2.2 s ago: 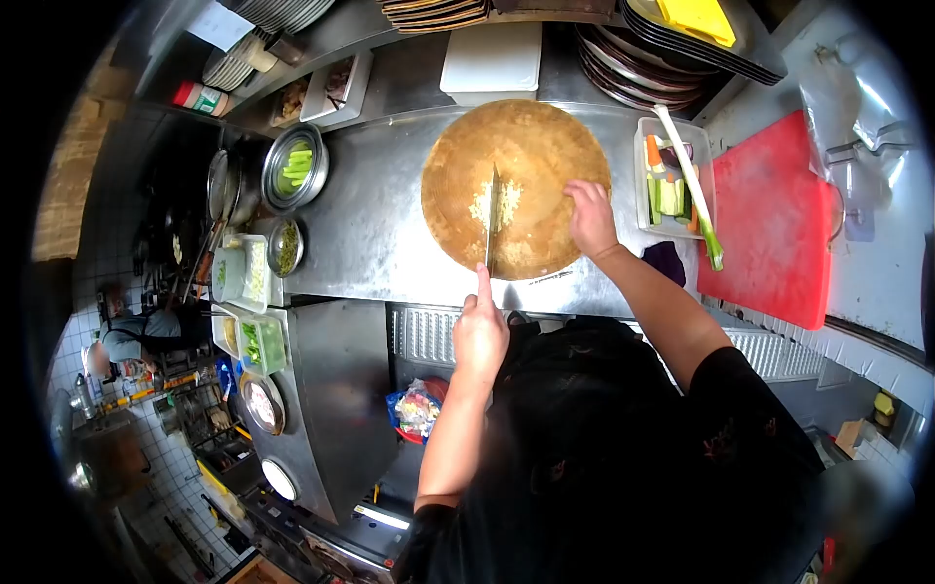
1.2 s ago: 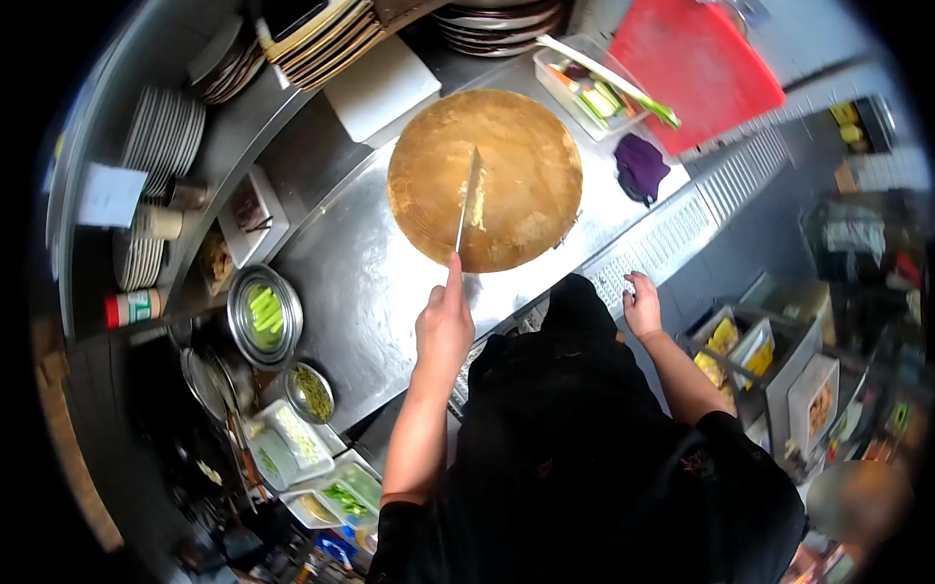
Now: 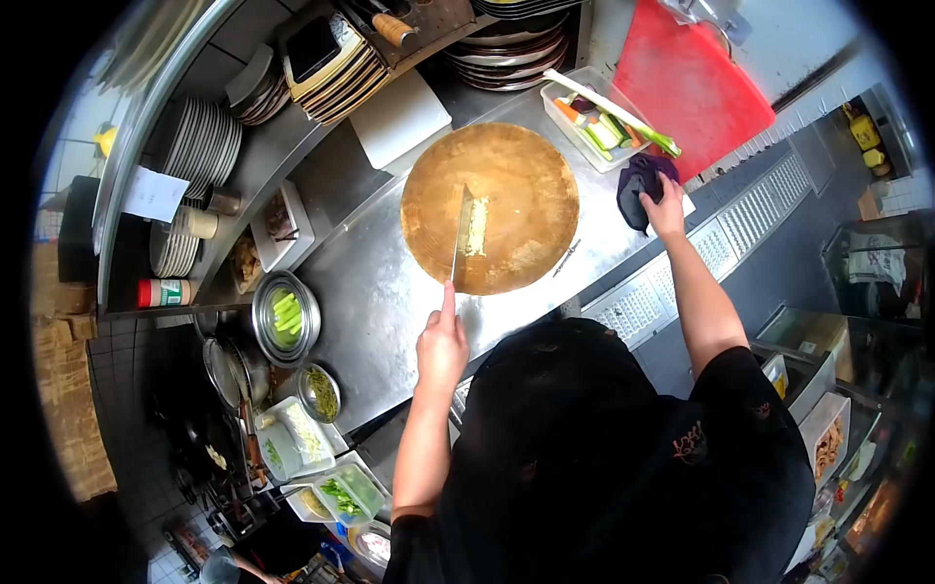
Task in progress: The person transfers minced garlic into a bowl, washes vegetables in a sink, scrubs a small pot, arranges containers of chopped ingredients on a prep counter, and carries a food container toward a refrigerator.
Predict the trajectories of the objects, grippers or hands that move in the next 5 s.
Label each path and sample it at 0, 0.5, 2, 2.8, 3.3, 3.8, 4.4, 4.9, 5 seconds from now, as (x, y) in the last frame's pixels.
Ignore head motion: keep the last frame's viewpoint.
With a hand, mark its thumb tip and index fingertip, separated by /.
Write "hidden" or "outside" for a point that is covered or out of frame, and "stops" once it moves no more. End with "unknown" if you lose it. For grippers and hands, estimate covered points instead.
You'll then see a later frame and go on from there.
cleaver with wooden handle: (460, 238) (482, 229) (476, 232) (464, 235) (467, 234) (485, 236) (493, 229) stops
left hand: (456, 322)/(447, 283) (462, 320)/(458, 281) (460, 321)/(453, 283) (457, 322)/(447, 285) (459, 322)/(452, 283) (454, 324)/(434, 303) (423, 559)/(424, 548) outside outside
right hand: (645, 194)/(661, 173) (657, 296)/(669, 276) (645, 317)/(654, 308) (642, 320)/(650, 312) (642, 316)/(650, 308) (633, 294)/(637, 281) (569, 299)/(569, 284) (560, 304)/(558, 290) (568, 307)/(566, 293)

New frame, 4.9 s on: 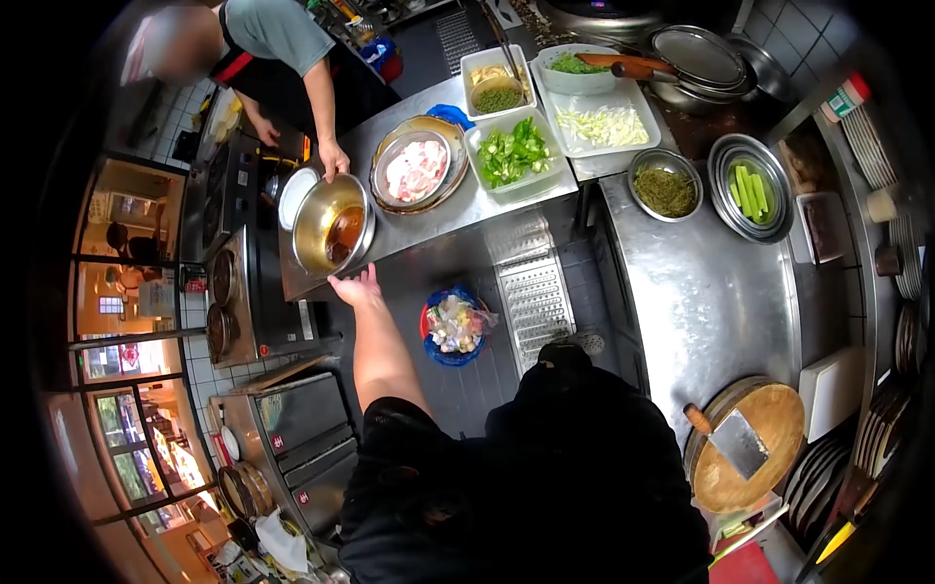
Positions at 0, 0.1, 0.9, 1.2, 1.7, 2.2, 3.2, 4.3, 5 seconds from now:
cleaver with wooden handle: (733, 441) (733, 441) (733, 441) (733, 441) (733, 441) (730, 434) (759, 396) (645, 487) (708, 474)
minced garlic: (748, 457) (748, 457) (748, 457) (748, 457) (748, 457) (748, 457) (748, 457) outside outside
steel mixing bowl with dark sauce: (332, 225) (337, 224) (406, 254) (568, 265) (833, 523) (740, 573) outside outside outside
left hand: (328, 274)/(344, 276) (334, 265)/(344, 265) (393, 274)/(378, 266) (444, 296)/(456, 283) (716, 405)/(726, 396) (731, 465)/(751, 450) (735, 429)/(751, 424) (652, 503)/(662, 519) (708, 516)/(711, 526)
right hand: (647, 459)/(654, 455) (642, 465)/(649, 461) (635, 489)/(633, 488) (714, 475)/(717, 464) (728, 504)/(736, 488) (638, 562)/(647, 558) (599, 556)/(603, 553) (592, 566)/(595, 559) (572, 578)/(578, 568)

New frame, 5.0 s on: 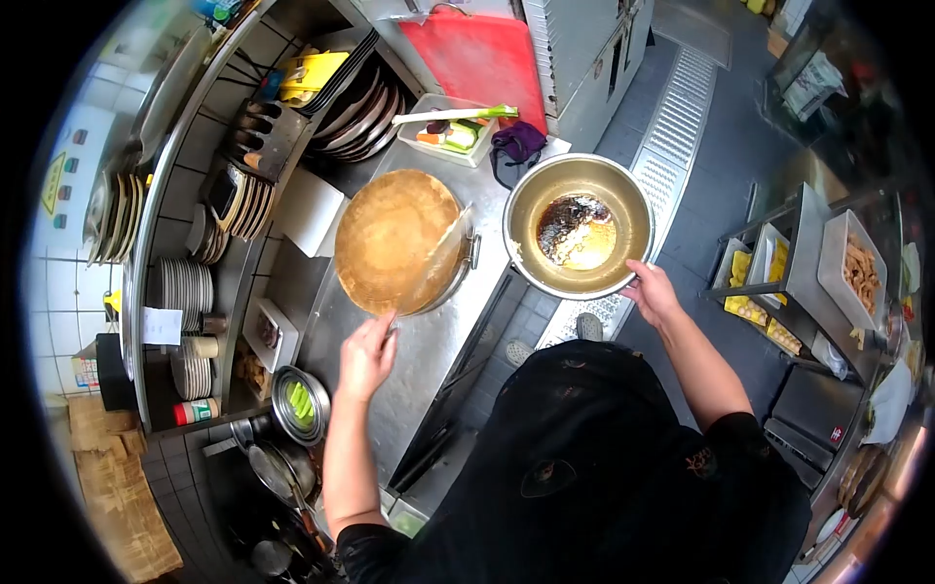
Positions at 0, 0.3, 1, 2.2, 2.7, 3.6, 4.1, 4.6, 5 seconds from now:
cleaver with wooden handle: (435, 266) (493, 232) (432, 265) hidden hidden hidden hidden hidden hidden
steel mixing bowl with dark sauce: (579, 226) (582, 224) (591, 195) (767, 435) (804, 528) (817, 535) stops
left hand: (393, 331)/(393, 315) (478, 284)/(480, 291) (465, 329)/(460, 323) (486, 329)/(472, 320) (628, 401)/(626, 388) (712, 411)/(710, 399) (785, 353)/(785, 341) (799, 398)/(799, 388) (819, 402)/(809, 397)
right hand: (630, 260)/(620, 260) (634, 259)/(623, 258) (639, 242)/(627, 241) (741, 489)/(743, 480) (789, 539)/(790, 535) (731, 484)/(722, 479) (793, 472)/(797, 470) (819, 451)/(823, 454) (841, 439)/(848, 429)

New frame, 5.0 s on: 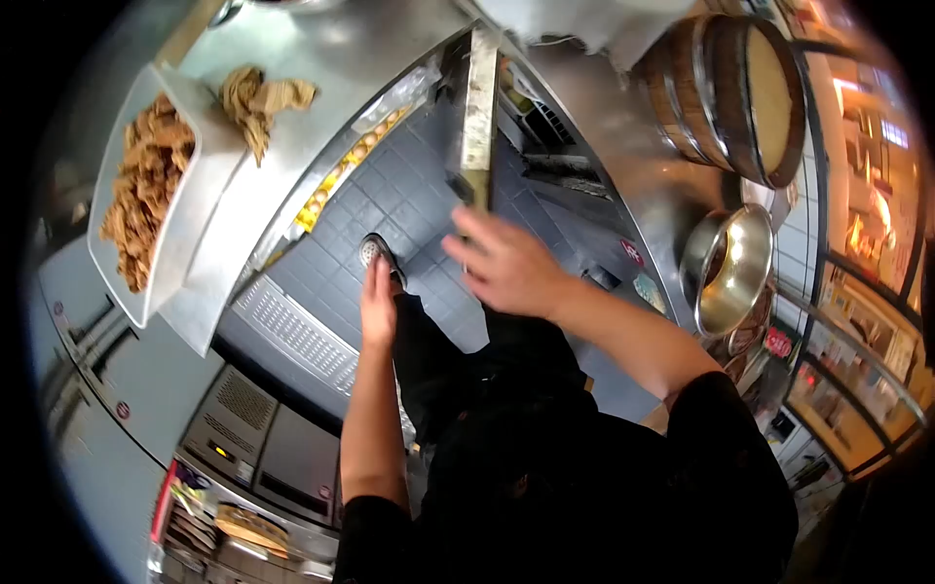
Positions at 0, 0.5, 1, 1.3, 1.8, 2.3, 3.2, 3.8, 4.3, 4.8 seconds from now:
steel refrigerator door: (470, 124) (390, 141) (330, 158) (360, 127) stops
white tub of peeled potatoes: hidden (468, 101) hidden hidden hidden (533, 99) (503, 117) (486, 126) (461, 160) (407, 269)
left hand: (379, 264)/(380, 254) (322, 191)/(336, 171) (361, 208)/(354, 184) (446, 158)/(426, 154) (494, 105)/(489, 103) (508, 90)/(504, 95) (481, 106)/(483, 107) (469, 140)/(470, 133) (440, 207)/(436, 195) (409, 333)/(397, 310)
right hand: (475, 260)/(461, 226) (569, 141)/(556, 99) (588, 143)/(563, 100) (599, 134)/(562, 105) (587, 134)/(550, 112) (583, 126)/(549, 103) (578, 134)/(553, 107) (573, 142)/(552, 112) (572, 138)/(566, 101) (575, 137)/(562, 104)

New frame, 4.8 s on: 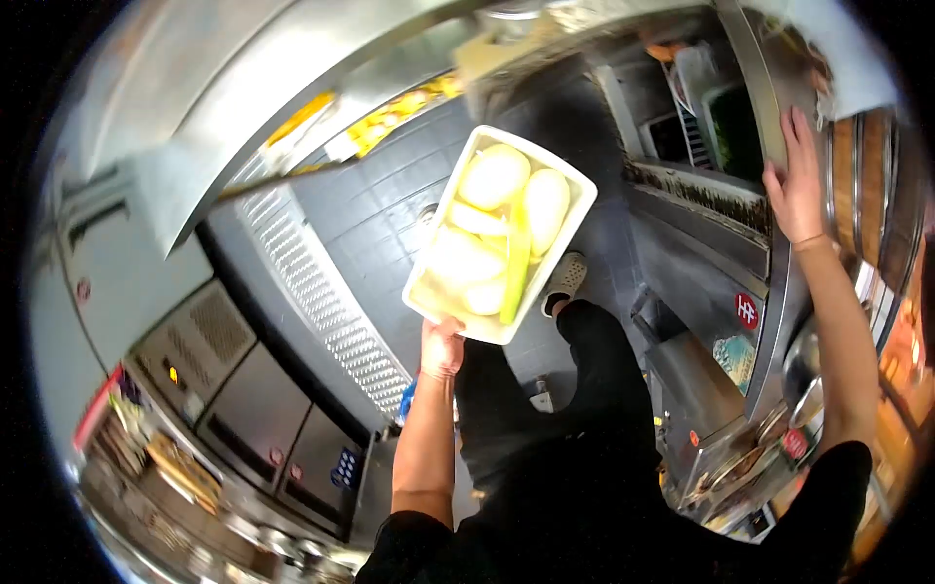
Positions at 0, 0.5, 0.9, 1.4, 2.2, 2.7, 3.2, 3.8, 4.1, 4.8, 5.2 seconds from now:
steel refrigerator door: (548, 61) (538, 66) (520, 76) (570, 188) hidden hidden hidden hidden hidden hidden hidden
white tub of peeled potatoes: (498, 234) (310, 373) (217, 423) (195, 461) (157, 468) (96, 372) hidden hidden hidden hidden hidden
left hand: (461, 322)/(452, 285) (351, 468)/(332, 430) (272, 501)/(255, 471) (254, 519)/(242, 495) (190, 509)/(191, 493) (122, 427)/(120, 409) unknown
right hand: (779, 156)/(787, 113) (373, 92)/(347, 27) (409, 144)/(375, 88) (530, 206)/(532, 182) (109, 362)/(110, 352) (103, 320)/(101, 299) unknown

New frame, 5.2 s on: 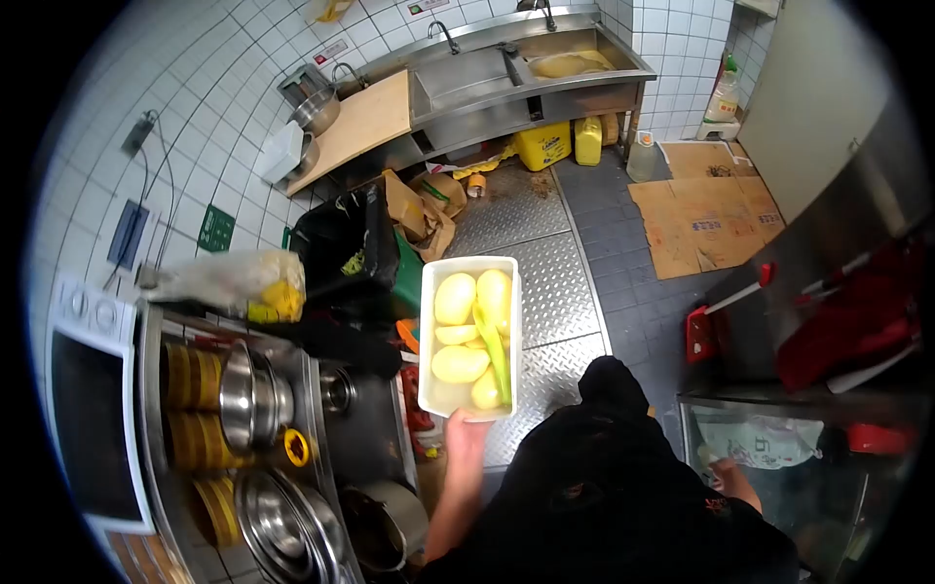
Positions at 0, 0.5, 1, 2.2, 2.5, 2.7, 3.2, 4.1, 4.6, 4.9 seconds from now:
white tub of peeled potatoes: (470, 337) (426, 221) (414, 151) (454, 97) (463, 91) (467, 91) (465, 96) (449, 102) stops
left hand: (472, 412)/(469, 379) (425, 229)/(428, 222) (395, 144)/(398, 145) (444, 67)/(435, 66) (456, 59)/(444, 51) (458, 56)/(449, 45) (452, 62)/(444, 52) (439, 79)/(441, 82) (436, 69)/(439, 67) (434, 65)/(441, 68)
right hand: (708, 457)/(710, 460) (665, 255)/(669, 255) (418, 94)/(420, 80) (454, 70)/(470, 72) (461, 71)/(469, 74) (457, 72)/(464, 77) (454, 75)/(461, 80) (447, 53)/(445, 46) (438, 58)/(439, 62) (436, 61)/(432, 66)

